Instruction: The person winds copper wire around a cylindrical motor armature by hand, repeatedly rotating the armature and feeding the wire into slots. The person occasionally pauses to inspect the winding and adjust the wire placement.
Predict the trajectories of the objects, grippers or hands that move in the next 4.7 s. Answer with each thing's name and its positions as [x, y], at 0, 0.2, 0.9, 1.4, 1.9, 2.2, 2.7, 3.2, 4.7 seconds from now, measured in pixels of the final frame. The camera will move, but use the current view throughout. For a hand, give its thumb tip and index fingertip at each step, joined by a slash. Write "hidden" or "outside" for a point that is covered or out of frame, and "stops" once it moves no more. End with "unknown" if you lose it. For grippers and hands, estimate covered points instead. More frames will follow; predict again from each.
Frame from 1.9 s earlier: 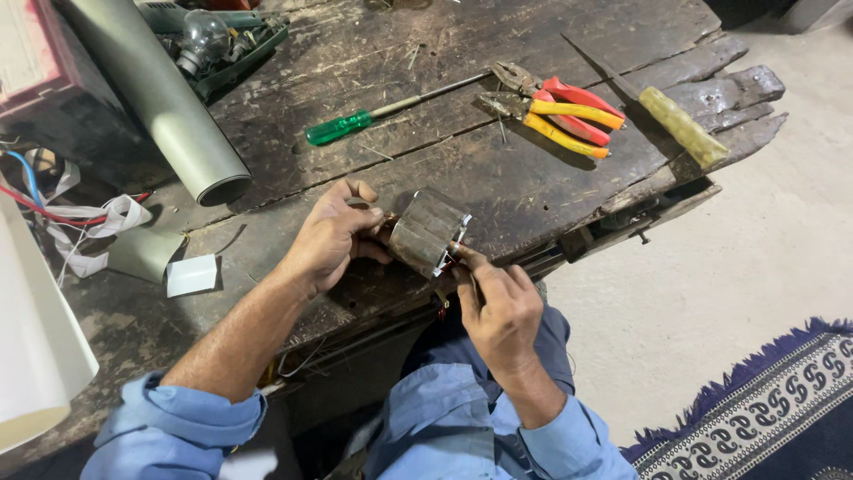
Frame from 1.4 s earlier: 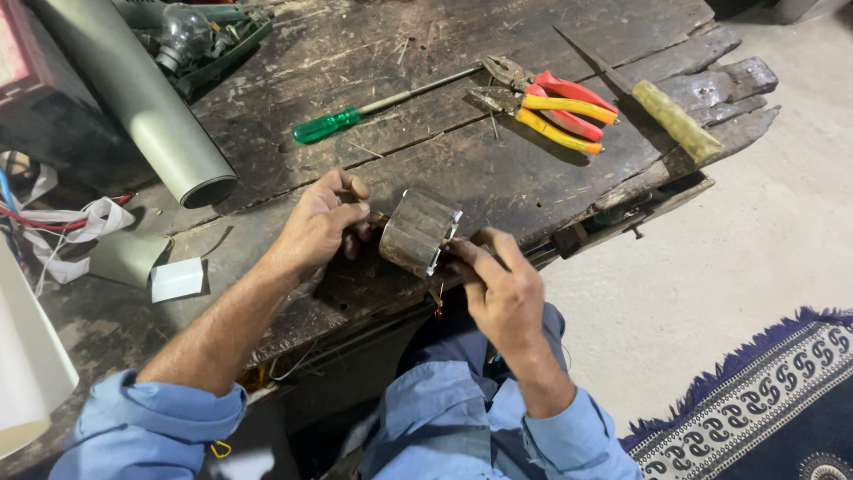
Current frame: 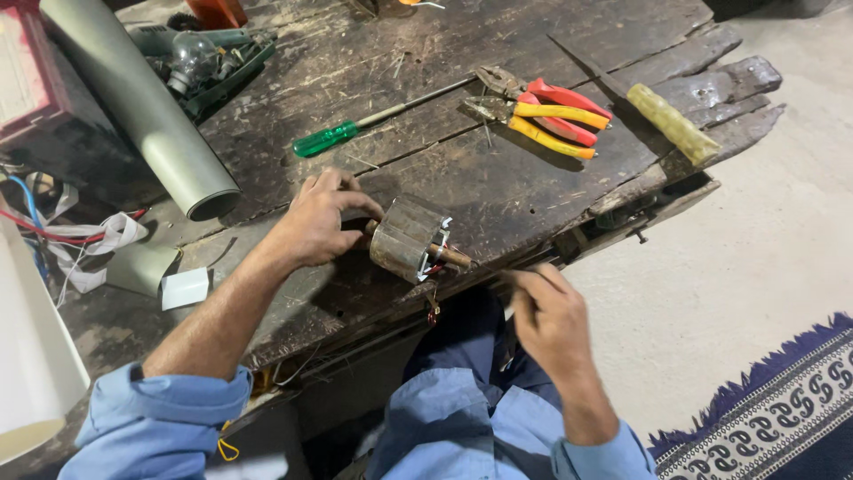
thin copper winding wire: [490, 277] [522, 300] [462, 285] [460, 289] [475, 309] [500, 338] [583, 414] [453, 301] [431, 299]
left hand: [358, 241]/[380, 216] [366, 240]/[384, 221] [365, 246]/[385, 230] [428, 300]/[443, 234] [436, 289]/[447, 237] [438, 282]/[449, 230] [526, 407]/[547, 373] [430, 314]/[433, 327] [416, 226]/[434, 193]
right hand: [521, 289]/[509, 274] [545, 311]/[536, 300] [466, 284]/[482, 278] [468, 285]/[485, 294] [485, 321]/[509, 342] [553, 404]/[575, 426] [604, 428]/[601, 417] [472, 291]/[472, 281] [440, 309]/[449, 306]

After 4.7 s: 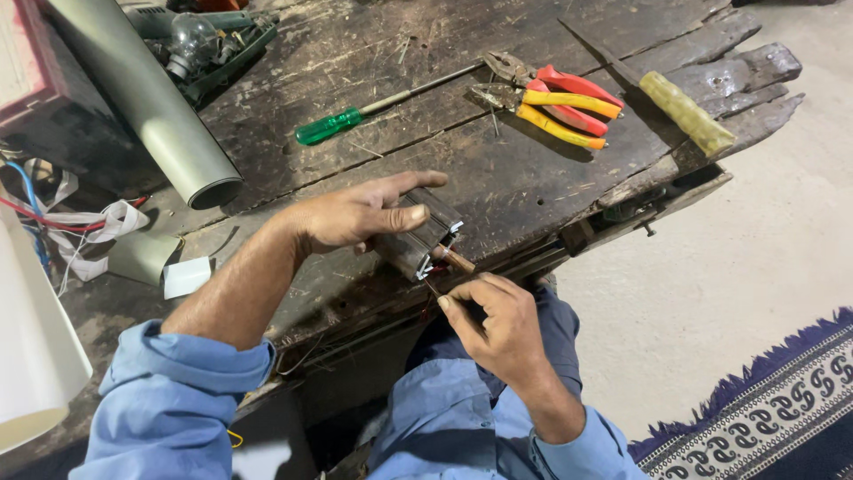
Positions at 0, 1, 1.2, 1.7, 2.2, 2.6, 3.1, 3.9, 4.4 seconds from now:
cylindrical metal motor armature: [418, 235] [420, 228] [423, 228] [418, 225] [413, 221] [408, 224] [426, 232] [500, 226] [484, 230]
thin copper winding wire: [435, 291] [444, 269] [449, 269] [443, 266] [470, 241] [594, 358] [583, 330] [570, 296] [559, 310]
left hand: [421, 216]/[439, 183] [374, 205]/[369, 182] [373, 202]/[364, 180] [364, 218]/[359, 212] [377, 227]/[379, 191] [384, 226]/[381, 194] [380, 257]/[377, 216] [425, 273]/[411, 255] [432, 283]/[410, 253]
right hand: [444, 301]/[454, 299] [462, 271]/[455, 252] [471, 273]/[460, 257] [467, 269]/[464, 261] [489, 245]/[481, 227] [492, 264]/[481, 244] [486, 243]/[500, 234] [551, 215]/[567, 202] [537, 226]/[568, 240]

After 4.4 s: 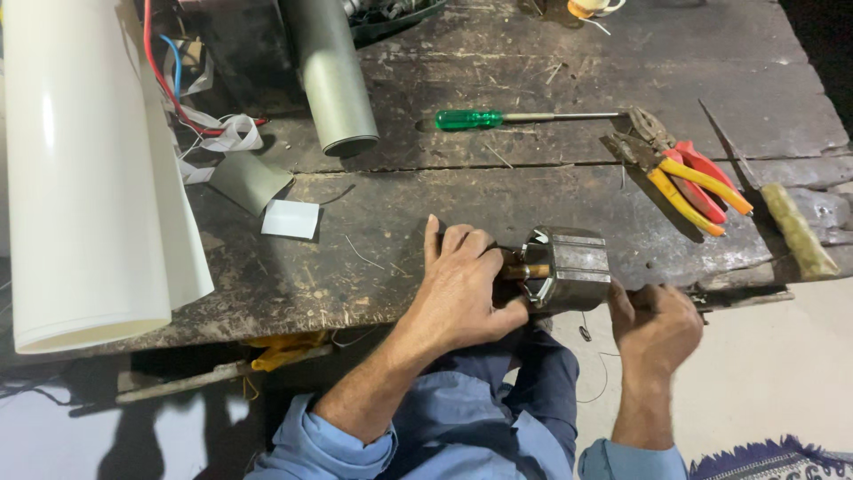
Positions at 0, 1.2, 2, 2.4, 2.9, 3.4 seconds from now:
cylindrical metal motor armature: [569, 269] [562, 276] [651, 329] [657, 337] [561, 256] [550, 241]
thin copper winding wire: [604, 367] [613, 341] [625, 345] [637, 352] [645, 377] [561, 317]
left hand: [511, 304]/[496, 267] [494, 286]/[494, 264] [607, 380]/[607, 359] [619, 387]/[619, 368] [559, 309]/[564, 240] [538, 272]/[556, 228]
right hand: [609, 280]/[633, 304] [550, 369]/[667, 295] [620, 367]/[687, 308] [626, 381]/[688, 311] [534, 276]/[573, 222] [558, 321]/[574, 306]

